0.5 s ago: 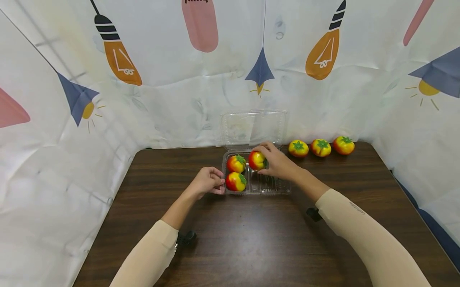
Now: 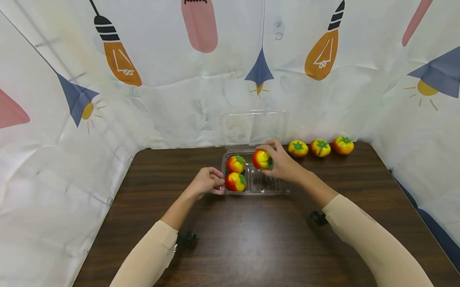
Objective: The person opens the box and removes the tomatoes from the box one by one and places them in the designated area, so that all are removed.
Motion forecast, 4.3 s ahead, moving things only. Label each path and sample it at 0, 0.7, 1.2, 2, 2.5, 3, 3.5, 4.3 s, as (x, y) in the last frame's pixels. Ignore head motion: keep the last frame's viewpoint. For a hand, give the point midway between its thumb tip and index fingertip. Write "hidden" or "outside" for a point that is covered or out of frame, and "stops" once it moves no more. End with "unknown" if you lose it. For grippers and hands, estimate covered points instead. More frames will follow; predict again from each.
red and yellow tomato: (262, 159) (274, 158) (287, 157) (307, 163) (308, 167) (305, 168) stops
right hand: (253, 161) (267, 158) (279, 157) (300, 163) (302, 166) stops

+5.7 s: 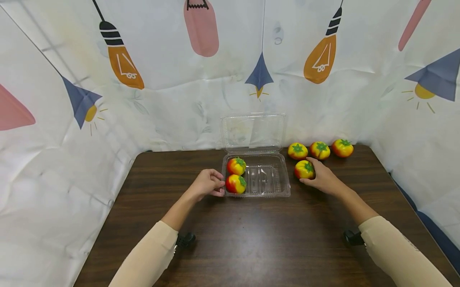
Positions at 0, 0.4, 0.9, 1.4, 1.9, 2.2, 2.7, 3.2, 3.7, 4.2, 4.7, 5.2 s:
right hand: (299, 169) (300, 170) (302, 165) (289, 164) (267, 170) (257, 174) (240, 181) (232, 184) (230, 185) (231, 184) (231, 184) (232, 180)

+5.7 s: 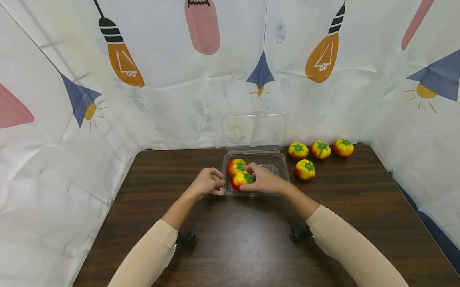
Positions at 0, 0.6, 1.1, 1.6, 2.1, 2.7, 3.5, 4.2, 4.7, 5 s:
red and yellow tomato: (242, 181) (252, 176) (267, 170) (285, 164) (304, 160) (326, 158) (336, 160) (333, 168) (331, 169) (330, 170)
right hand: (235, 180) (245, 176) (260, 170) (279, 163) (298, 160) (321, 157) (331, 158) (327, 166) stops

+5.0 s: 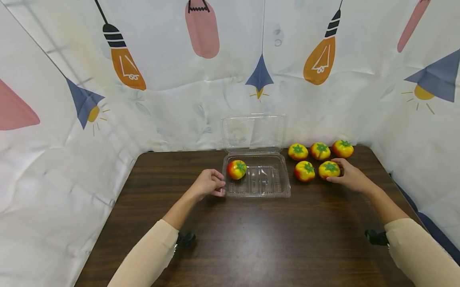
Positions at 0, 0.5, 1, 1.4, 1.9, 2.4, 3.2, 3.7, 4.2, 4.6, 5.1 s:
right hand: (325, 169) (324, 169) (323, 169) (323, 169) (323, 168) (323, 168) (327, 166) (322, 160) (301, 159) (283, 162) (261, 164)

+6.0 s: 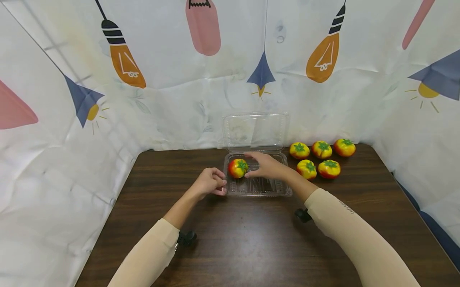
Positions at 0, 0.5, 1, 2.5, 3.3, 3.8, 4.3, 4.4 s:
red and yellow tomato: (239, 168) (239, 168) (238, 168) (243, 166) (262, 164) (284, 159) (306, 157) (311, 158)
right hand: (237, 165) (230, 166) (228, 169) (232, 167) (250, 164) (272, 159) (296, 156) (302, 156)

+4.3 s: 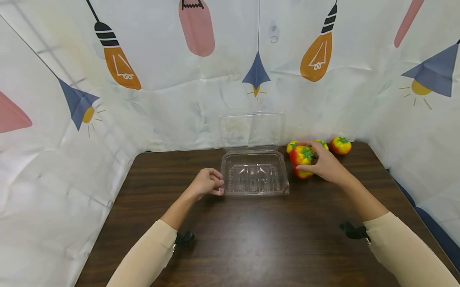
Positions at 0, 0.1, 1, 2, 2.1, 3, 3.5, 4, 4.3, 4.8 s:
red and yellow tomato: (302, 156) (307, 156) (343, 153) (353, 162) stops
right hand: (292, 155) (298, 155) (335, 151) (346, 159) stops

